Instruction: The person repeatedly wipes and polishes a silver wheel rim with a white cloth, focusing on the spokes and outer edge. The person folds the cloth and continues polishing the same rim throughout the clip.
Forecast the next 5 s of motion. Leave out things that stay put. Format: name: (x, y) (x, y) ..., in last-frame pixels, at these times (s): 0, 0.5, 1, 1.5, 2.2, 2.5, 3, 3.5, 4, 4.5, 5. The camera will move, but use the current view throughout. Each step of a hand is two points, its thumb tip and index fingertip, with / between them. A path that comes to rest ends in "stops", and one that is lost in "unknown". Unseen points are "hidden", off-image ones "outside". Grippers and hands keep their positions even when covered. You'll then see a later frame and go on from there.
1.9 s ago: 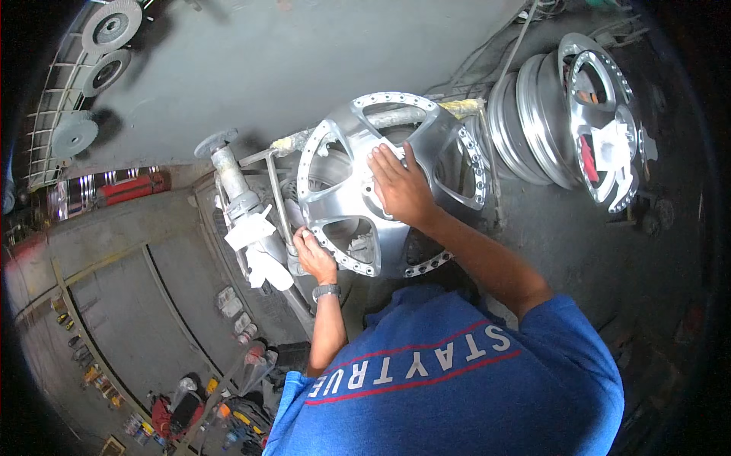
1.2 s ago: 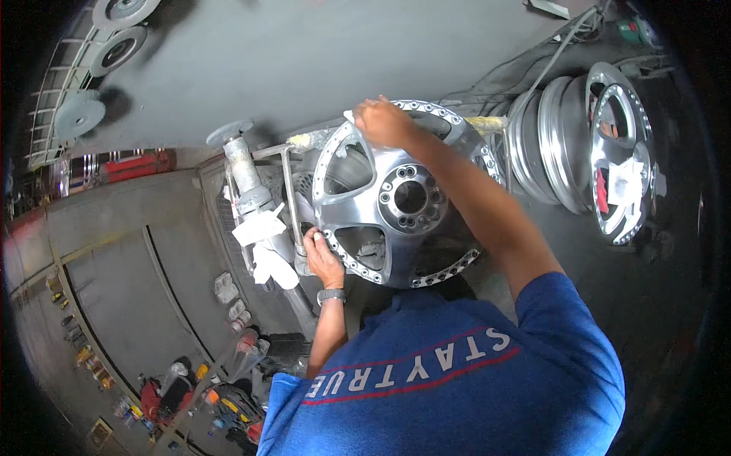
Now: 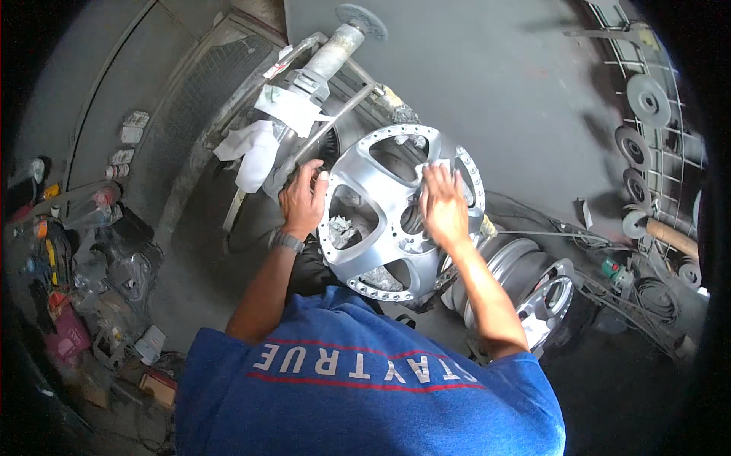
white polishing cloth: (435, 168) (440, 150) (436, 167) (436, 133) (443, 137) (438, 189) (428, 169) (445, 179) (449, 154) (446, 166) (467, 210)
right hand: (427, 188)/(429, 167) (434, 163)/(441, 149) (426, 189)/(430, 169) (439, 143)/(442, 129) (449, 144)/(449, 136) (433, 204)/(440, 188) (409, 186)/(423, 166) (423, 190)/(437, 177) (440, 162)/(447, 158) (420, 179)/(437, 165) (463, 217)/(468, 209)

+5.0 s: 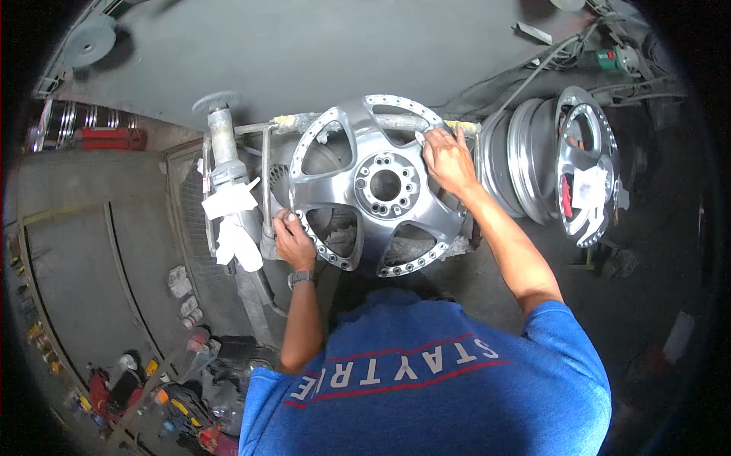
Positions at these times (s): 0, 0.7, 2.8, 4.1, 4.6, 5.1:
white polishing cloth: (426, 136) (379, 139) (437, 136) (395, 141) (421, 142) (438, 122)
right hand: (426, 145)/(427, 134) (371, 170)/(371, 145) (436, 156)/(436, 138) (382, 172)/(385, 145) (403, 171)/(409, 149) (442, 132)/(443, 124)

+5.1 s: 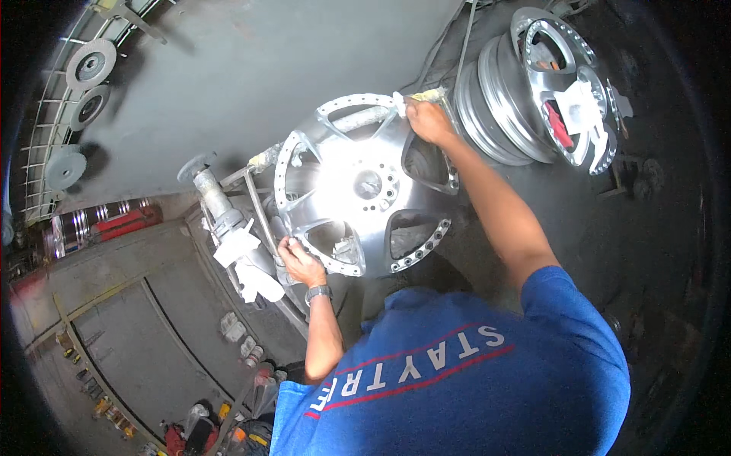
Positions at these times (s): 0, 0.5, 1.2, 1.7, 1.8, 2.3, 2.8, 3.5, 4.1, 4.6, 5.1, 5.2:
white polishing cloth: (400, 104) (401, 127) (398, 124) (400, 132) (397, 136) (395, 145) (398, 132) (396, 104) (399, 134) (405, 105) (358, 141) (373, 139)
right hand: (407, 112)/(407, 104) (408, 150)/(404, 130) (400, 147)/(400, 129) (395, 164)/(390, 141) (396, 165)/(393, 141) (383, 183)/(384, 149) (382, 164)/(389, 133) (397, 109)/(406, 98) (386, 168)/(387, 138) (400, 117)/(410, 101) (358, 177)/(356, 144) (369, 176)/(367, 142)

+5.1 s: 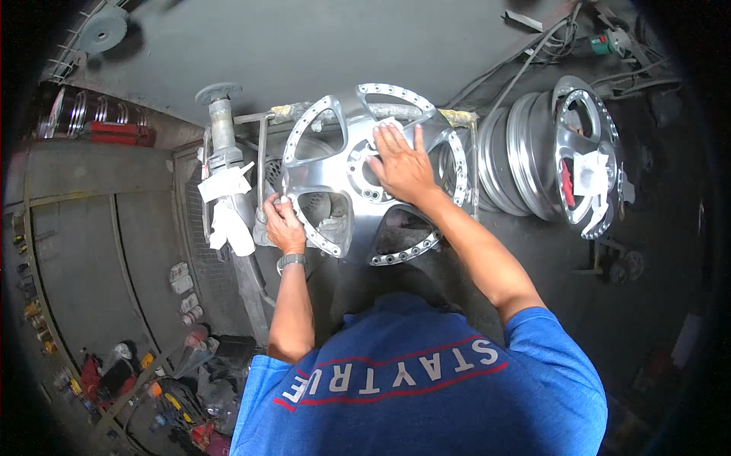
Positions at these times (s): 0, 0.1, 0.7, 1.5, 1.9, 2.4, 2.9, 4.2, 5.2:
white polishing cloth: (387, 128) (402, 132) (427, 130) (417, 158) (414, 142) (420, 147) (411, 136) (431, 118) (422, 131)
right hand: (374, 161)/(383, 130) (385, 163)/(394, 133) (410, 155)/(419, 128) (403, 188)/(410, 159) (400, 173)/(408, 146) (402, 177)/(407, 147) (395, 174)/(396, 144) (435, 124)/(434, 113) (413, 160)/(412, 140)

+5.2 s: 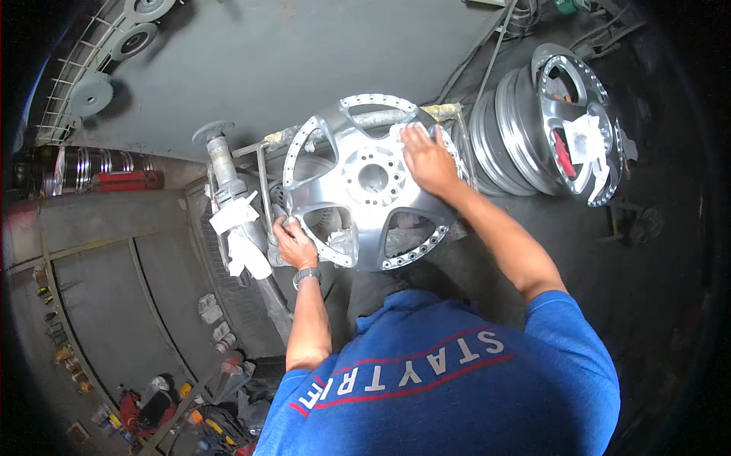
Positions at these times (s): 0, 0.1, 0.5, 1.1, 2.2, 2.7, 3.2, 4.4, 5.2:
white polishing cloth: (408, 132) (401, 149) (397, 138) (412, 116) (426, 124) (443, 130) (346, 107) (461, 172) (427, 250)
left hand: (291, 220)/(286, 221) (290, 220)/(286, 220) (291, 220)/(286, 219) (290, 220)/(285, 219) (289, 221)/(283, 221) (293, 225)/(286, 223) (301, 224)/(290, 223) (316, 223)/(301, 216) (401, 253)/(406, 236)
right hand: (405, 163)/(400, 143) (399, 172)/(393, 152) (396, 161)/(392, 139) (416, 127)/(416, 114) (433, 124)/(433, 127) (444, 129)/(446, 137) (347, 100)/(352, 103) (463, 172)/(461, 169) (461, 231)/(450, 218)

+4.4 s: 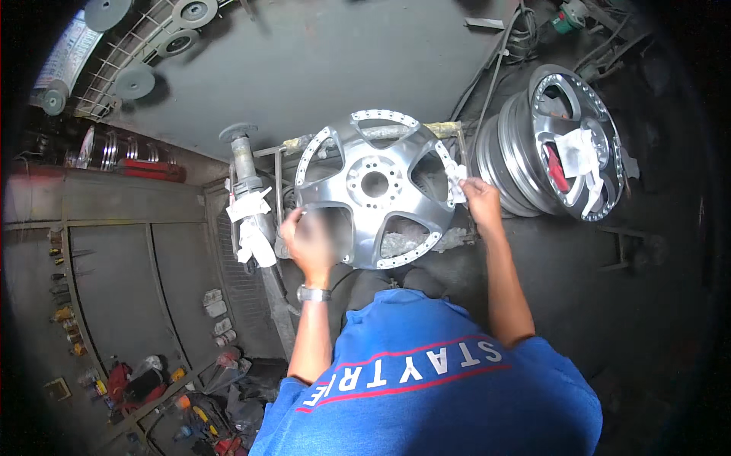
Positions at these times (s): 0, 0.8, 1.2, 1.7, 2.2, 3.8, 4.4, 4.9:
white polishing cloth: (457, 184) (411, 247) (345, 282) (410, 302) (555, 287) (546, 166) (579, 138) (600, 164)
long white cloth strip: (595, 180) (595, 180) (595, 180) (595, 180) (595, 180) (579, 181) (627, 177) (544, 190)
left hand: (318, 219)/(306, 211) (385, 242)/(391, 229) (332, 271)/(334, 248) (401, 285)/(406, 273) (535, 273)/(542, 269) (548, 164)/(543, 161) (578, 121)/(568, 109) (545, 194)/(547, 185)
right hand: (458, 184)/(457, 181) (443, 228)/(434, 216) (365, 267)/(357, 255) (425, 287)/(417, 280) (553, 267)/(551, 257) (581, 166)/(586, 160) (641, 177)/(635, 174) (546, 236)/(553, 227)

